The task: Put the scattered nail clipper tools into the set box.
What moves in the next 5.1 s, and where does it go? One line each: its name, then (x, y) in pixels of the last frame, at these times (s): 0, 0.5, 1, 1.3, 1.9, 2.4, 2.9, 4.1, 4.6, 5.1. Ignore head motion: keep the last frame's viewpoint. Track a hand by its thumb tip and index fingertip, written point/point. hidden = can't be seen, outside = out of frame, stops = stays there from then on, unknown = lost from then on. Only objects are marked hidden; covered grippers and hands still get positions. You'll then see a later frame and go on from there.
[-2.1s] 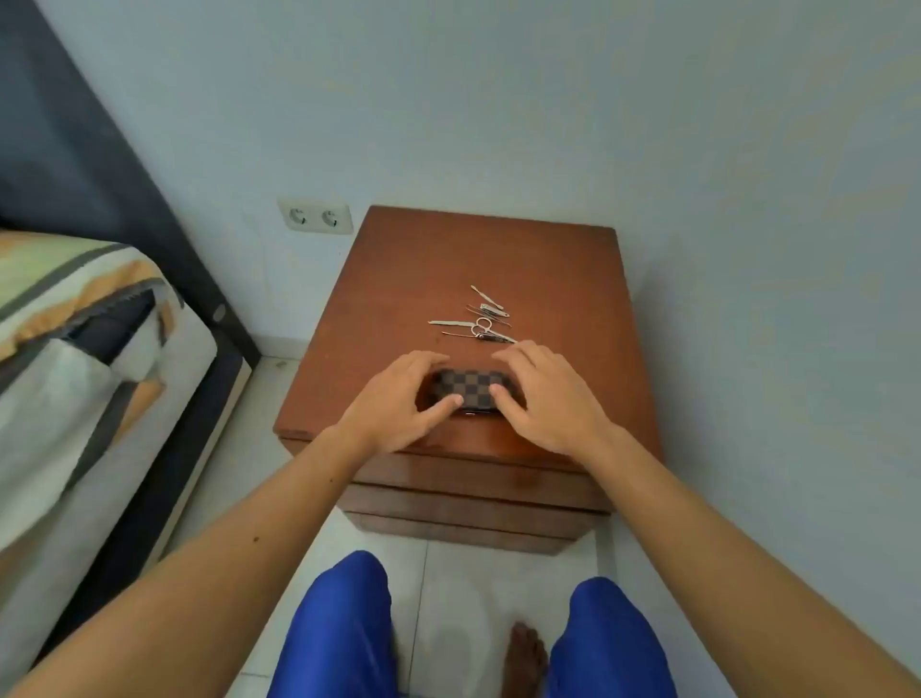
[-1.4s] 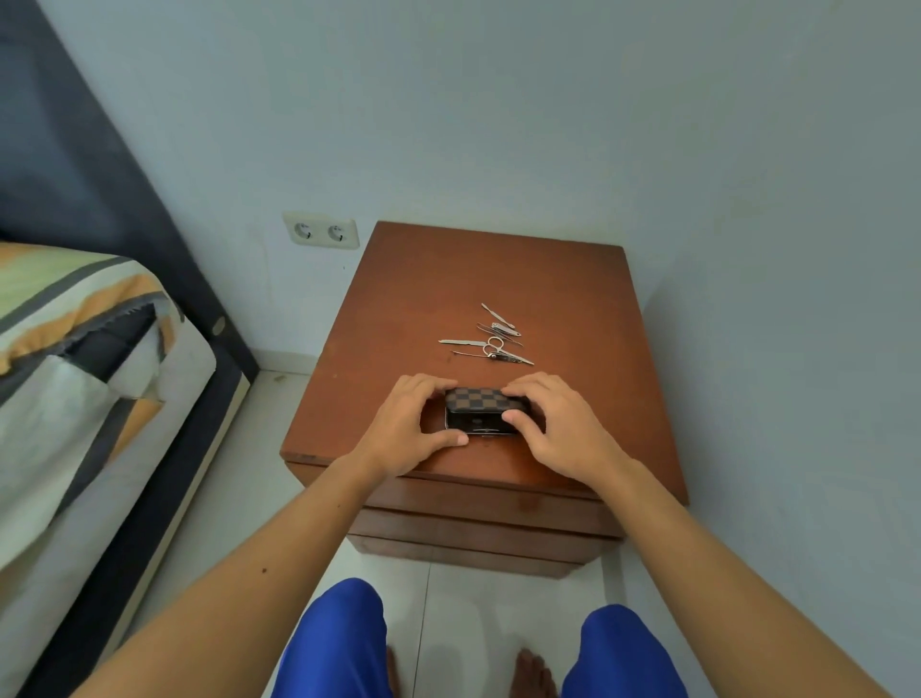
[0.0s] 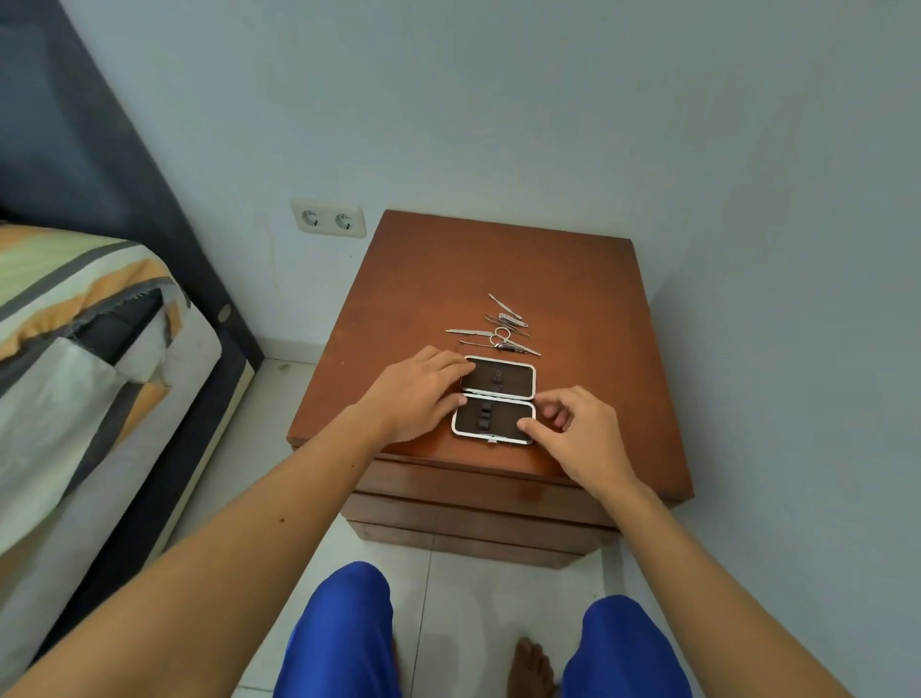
silver nail clipper: (511, 348) (511, 348) (511, 348) (511, 348) (509, 346) (522, 334) (497, 368) (496, 410) stops
left hand: (468, 389)/(473, 357) (463, 428)/(462, 424) (472, 429)/(451, 358) stops
right hand: (521, 425)/(531, 404) (520, 386)/(524, 388) (506, 375)/(508, 373) (504, 372)/(504, 369) (500, 346)/(501, 339) (524, 326)/(519, 320) (491, 369)/(493, 356) (498, 427)/(494, 394) (514, 335)/(512, 329) (509, 316)/(503, 312)

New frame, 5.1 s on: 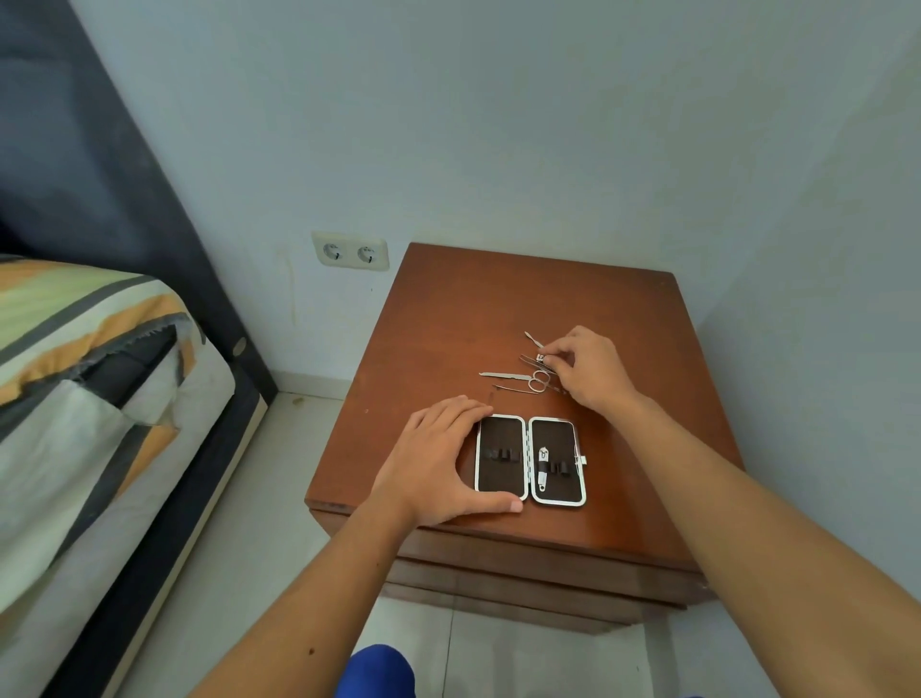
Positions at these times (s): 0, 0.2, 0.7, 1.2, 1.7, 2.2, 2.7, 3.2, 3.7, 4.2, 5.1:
slanted silver nail clipper: (548, 360) (555, 358) (561, 440) (567, 472) stops
small silver scissors: (545, 384) (545, 384) (545, 384) (545, 384) (545, 384) (552, 387) (569, 393) (565, 403) (554, 431) (557, 453) (559, 462)
right hand: (548, 357)/(541, 353) (550, 357)/(545, 354) (561, 430)/(555, 415) (565, 469)/(555, 449) (564, 461)/(560, 436) (561, 388)/(558, 392) (574, 396)/(571, 398) (558, 411)/(560, 379) (547, 439)/(550, 407) (547, 478)/(547, 427) (551, 488)/(546, 425)

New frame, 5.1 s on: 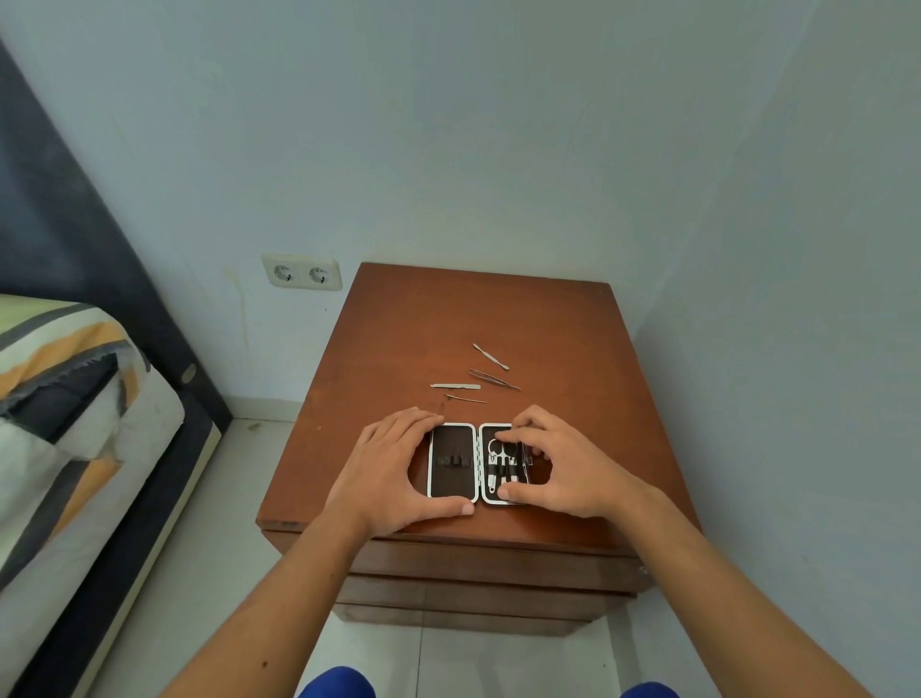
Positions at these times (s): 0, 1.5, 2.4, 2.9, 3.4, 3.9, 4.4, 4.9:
slim metal cuticle pusher: (495, 380) (474, 392) (456, 452) (456, 458) stops
flat metal nail file: (456, 386) (456, 386) (456, 386) (456, 386) (453, 385) (468, 369) (478, 398) (470, 434)
right hand: (498, 488)/(494, 430) (470, 396)/(463, 369) (449, 435)/(450, 415) (451, 475)/(453, 421) (475, 387)/(469, 384) (481, 376)/(481, 378) (494, 384)/(489, 377) (469, 414)/(471, 408)

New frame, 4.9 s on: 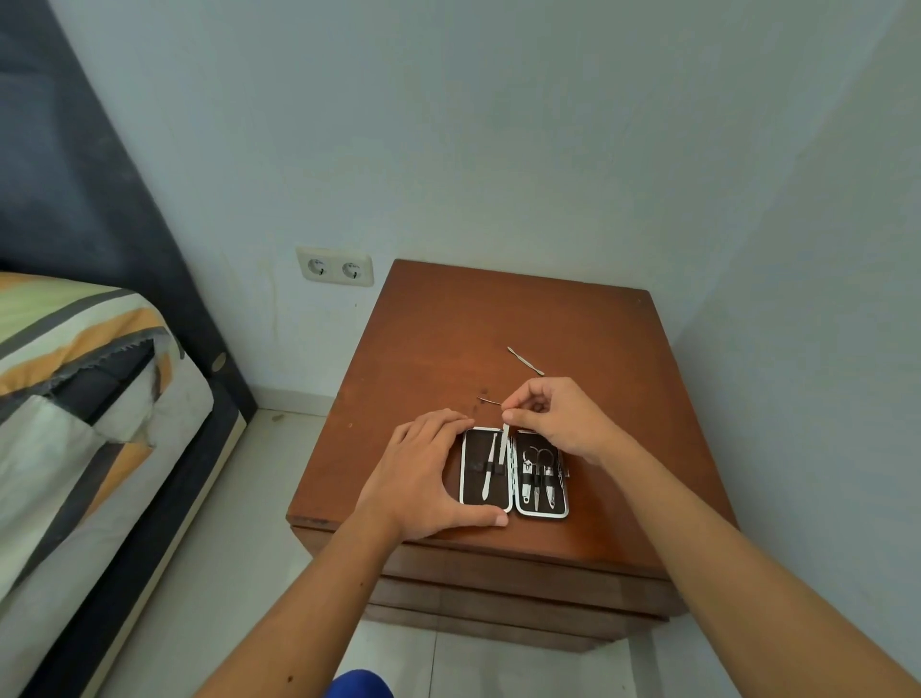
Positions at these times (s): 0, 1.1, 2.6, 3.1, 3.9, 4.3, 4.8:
flat metal nail file: (504, 440) (503, 464) (502, 474) stops
thin metal ear pick: (495, 402) (495, 402) (497, 405) (508, 402) (490, 443) (483, 453) (483, 449)
right hand: (504, 419)/(506, 414) (498, 488)/(499, 459) (515, 403)/(516, 406) (528, 405)/(520, 401) (499, 416)/(490, 429) (484, 426)/(476, 435) (476, 453)/(479, 419)

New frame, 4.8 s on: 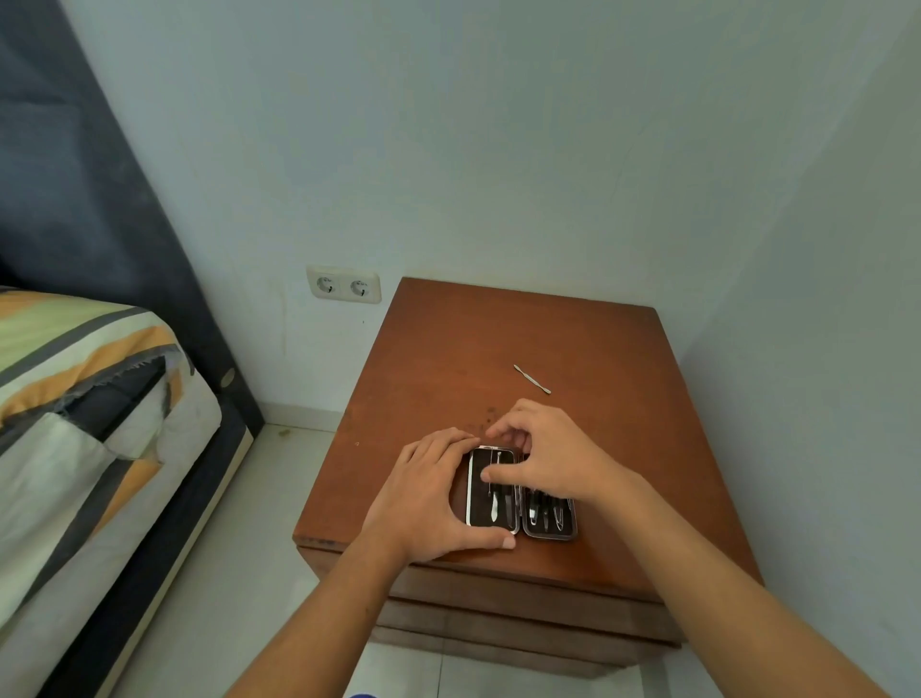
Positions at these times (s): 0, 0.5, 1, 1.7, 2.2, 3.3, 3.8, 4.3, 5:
thin metal ear pick: (489, 469) (487, 468) (497, 449) (487, 467) (487, 468) (486, 491) stops
right hand: (483, 473)/(485, 438) (482, 489)/(480, 447) (490, 437)/(494, 426) (485, 449)/(495, 442) (485, 449)/(494, 443) (503, 448)/(507, 429) (538, 389)/(517, 357) (531, 381)/(529, 380) (518, 377)/(525, 375)

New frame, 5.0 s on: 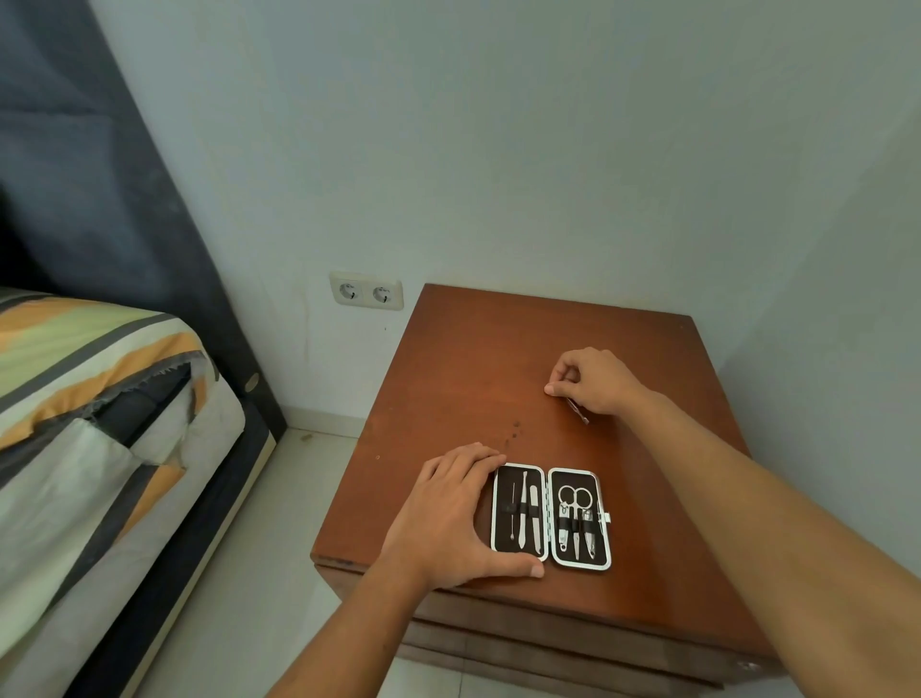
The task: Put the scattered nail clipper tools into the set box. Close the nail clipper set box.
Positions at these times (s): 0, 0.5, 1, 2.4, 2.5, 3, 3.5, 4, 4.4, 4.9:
checkered manicure set case: (548, 515) (548, 515) (549, 515) (548, 514) (547, 514) (549, 515) (549, 513) (562, 539) stops
small metal tweezers: (573, 406) (537, 432) (504, 485) (483, 521) (481, 524) (486, 550) (537, 596) stops
left hand: (545, 565)/(507, 448) (545, 565)/(508, 448) (526, 562)/(497, 455) (529, 556)/(498, 449) (528, 557)/(497, 451) (527, 557)/(497, 451) (525, 551)/(495, 451) (514, 513)/(509, 478) (507, 508)/(509, 476) (529, 605)/(508, 470)
right hand: (545, 389)/(553, 387) (542, 408)/(547, 398) (504, 452)/(516, 444) (500, 511)/(503, 465) (498, 518)/(502, 468) (510, 518)/(511, 472) (588, 514)/(584, 465) (583, 610)/(601, 543) (584, 612)/(605, 560) (599, 610)/(578, 481)

